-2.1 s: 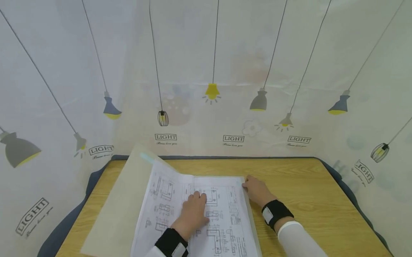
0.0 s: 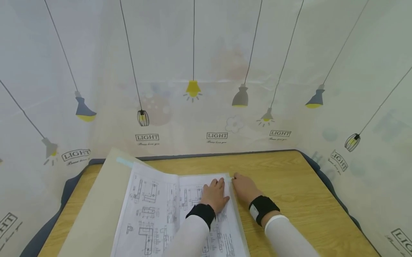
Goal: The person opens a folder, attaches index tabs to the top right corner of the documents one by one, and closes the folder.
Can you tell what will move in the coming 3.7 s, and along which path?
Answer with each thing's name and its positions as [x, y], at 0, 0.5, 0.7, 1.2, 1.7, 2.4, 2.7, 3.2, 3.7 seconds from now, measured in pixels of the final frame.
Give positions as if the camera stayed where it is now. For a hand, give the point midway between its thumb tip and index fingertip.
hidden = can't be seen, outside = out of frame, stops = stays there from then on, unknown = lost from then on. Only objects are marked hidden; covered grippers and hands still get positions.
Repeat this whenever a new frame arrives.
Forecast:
left hand: [226, 186] [226, 186] [223, 185] [203, 189] [180, 212] [177, 215] stops
right hand: [234, 181] [240, 182] [239, 182] [238, 181] [239, 180] [239, 180] [238, 178] [240, 197] [239, 208]

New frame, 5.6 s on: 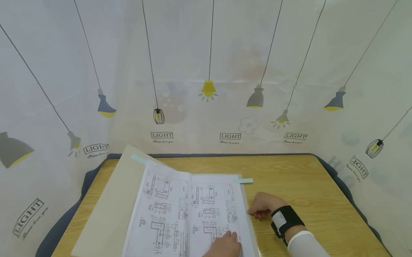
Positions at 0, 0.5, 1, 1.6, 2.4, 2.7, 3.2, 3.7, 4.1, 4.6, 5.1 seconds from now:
light blue index tab: [245, 181] [245, 181] [245, 181] [245, 181] [243, 176] [225, 158] [149, 161] [146, 164] hidden hidden hidden
technical drawing page: [220, 214] [220, 214] [219, 215] [219, 215] [219, 212] [207, 203] [171, 204] [168, 210] [163, 212] stops

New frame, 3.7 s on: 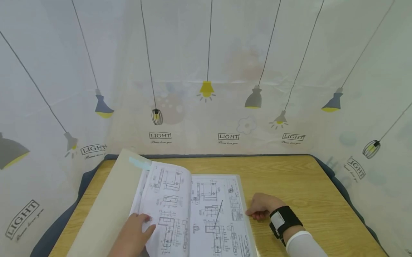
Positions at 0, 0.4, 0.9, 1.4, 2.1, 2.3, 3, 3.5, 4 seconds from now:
left hand: [156, 218] [145, 223] [141, 231] [140, 237] [149, 232] [160, 228] [212, 215] [196, 199] [190, 208]

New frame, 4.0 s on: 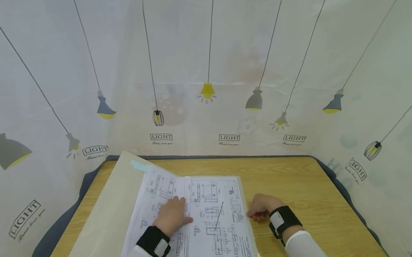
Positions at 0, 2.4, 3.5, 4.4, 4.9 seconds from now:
left hand: [191, 209] [190, 209] [208, 215] stops

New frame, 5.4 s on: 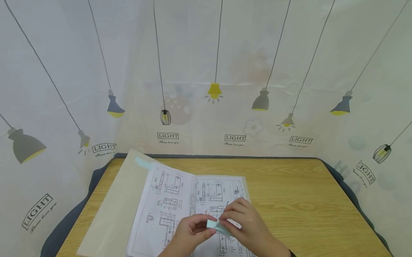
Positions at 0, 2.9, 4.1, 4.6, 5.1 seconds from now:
light blue index tab: hidden [243, 203] [243, 198] [246, 180] [245, 179]
left hand: [216, 219] [219, 251] [196, 205] stops
right hand: [220, 217] [240, 198] [240, 192] [241, 178] [240, 174]

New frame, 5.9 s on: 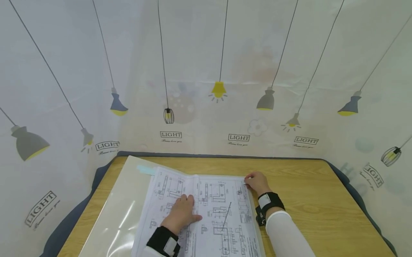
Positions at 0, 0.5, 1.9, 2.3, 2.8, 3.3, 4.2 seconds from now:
left hand: [199, 206] [199, 206] [199, 206] [199, 206] [202, 205] [223, 192] [239, 187]

